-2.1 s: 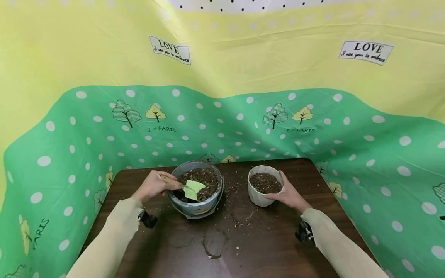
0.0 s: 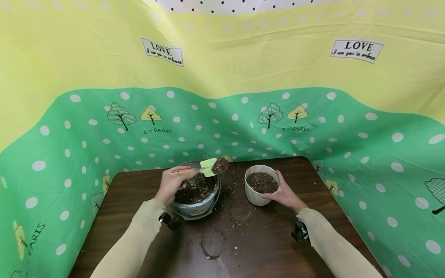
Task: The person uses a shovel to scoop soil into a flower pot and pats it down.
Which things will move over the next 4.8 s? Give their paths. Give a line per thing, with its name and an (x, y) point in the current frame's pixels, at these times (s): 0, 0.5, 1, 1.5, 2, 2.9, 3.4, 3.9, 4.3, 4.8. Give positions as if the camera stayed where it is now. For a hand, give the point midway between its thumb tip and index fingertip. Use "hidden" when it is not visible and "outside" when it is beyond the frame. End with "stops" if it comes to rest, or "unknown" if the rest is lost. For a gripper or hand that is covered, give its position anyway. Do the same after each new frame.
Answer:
small green shovel with wooden handle: (202, 168) (221, 170) (234, 172) (238, 172) (239, 171) (226, 167) (194, 161) (178, 165) (172, 171) (170, 179)
left hand: (199, 169) (219, 169) (234, 171) (238, 172) (240, 172) (224, 167) (191, 162) (176, 163) (172, 166) (174, 169)

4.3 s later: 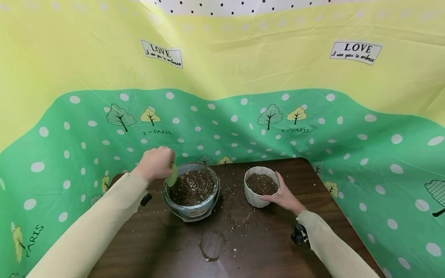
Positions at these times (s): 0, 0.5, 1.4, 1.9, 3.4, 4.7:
small green shovel with wooden handle: (172, 173) (170, 181) (168, 181) (171, 183) (188, 172) (243, 169)
left hand: (172, 167) (173, 171) (172, 180) (173, 183) (185, 173) (243, 168)

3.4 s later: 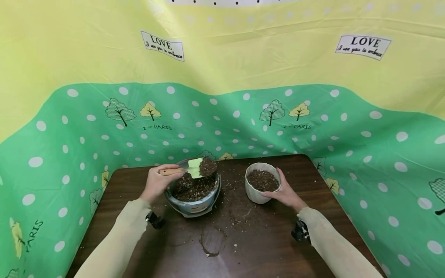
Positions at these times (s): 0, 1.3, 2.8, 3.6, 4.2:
small green shovel with wooden handle: (189, 169) (245, 166) (239, 163) (202, 157) (184, 161)
left hand: (186, 170) (245, 165) (242, 163) (201, 157) (183, 162)

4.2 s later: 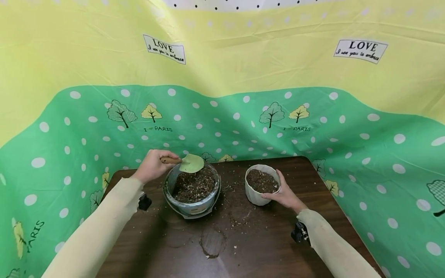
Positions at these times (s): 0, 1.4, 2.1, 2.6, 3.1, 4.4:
small green shovel with wooden handle: (185, 162) (177, 178) (181, 182) (180, 178) (195, 169) (244, 169)
left hand: (184, 163) (176, 179) (179, 181) (177, 176) (191, 168) (246, 167)

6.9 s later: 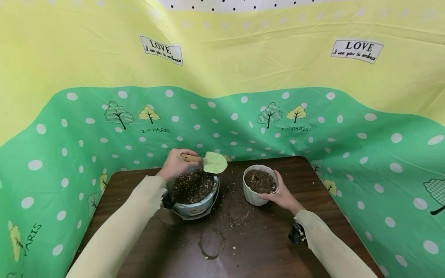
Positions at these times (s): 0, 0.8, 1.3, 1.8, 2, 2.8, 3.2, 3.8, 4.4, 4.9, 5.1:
small green shovel with wooden handle: (207, 161) (199, 177) (199, 185) (180, 170) (173, 170) (175, 183) (178, 185) (180, 184) (179, 180) (188, 174) (198, 172)
left hand: (205, 160) (199, 173) (196, 180) (180, 171) (174, 169) (176, 182) (179, 184) (180, 183) (178, 180) (186, 174) (196, 172)

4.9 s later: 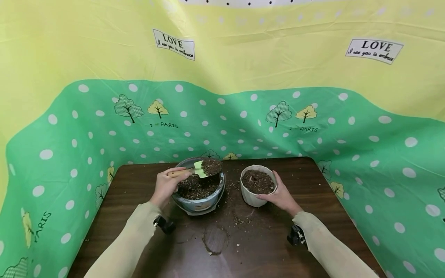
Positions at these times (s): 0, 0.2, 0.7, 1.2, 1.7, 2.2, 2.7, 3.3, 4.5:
small green shovel with wooden handle: (195, 170) (205, 169) (226, 167) (239, 171) (241, 173) (246, 175) (245, 169) (254, 175) (195, 161)
left hand: (193, 170) (203, 169) (226, 167) (239, 170) (242, 173) (249, 175) (248, 170) (255, 175) (195, 161)

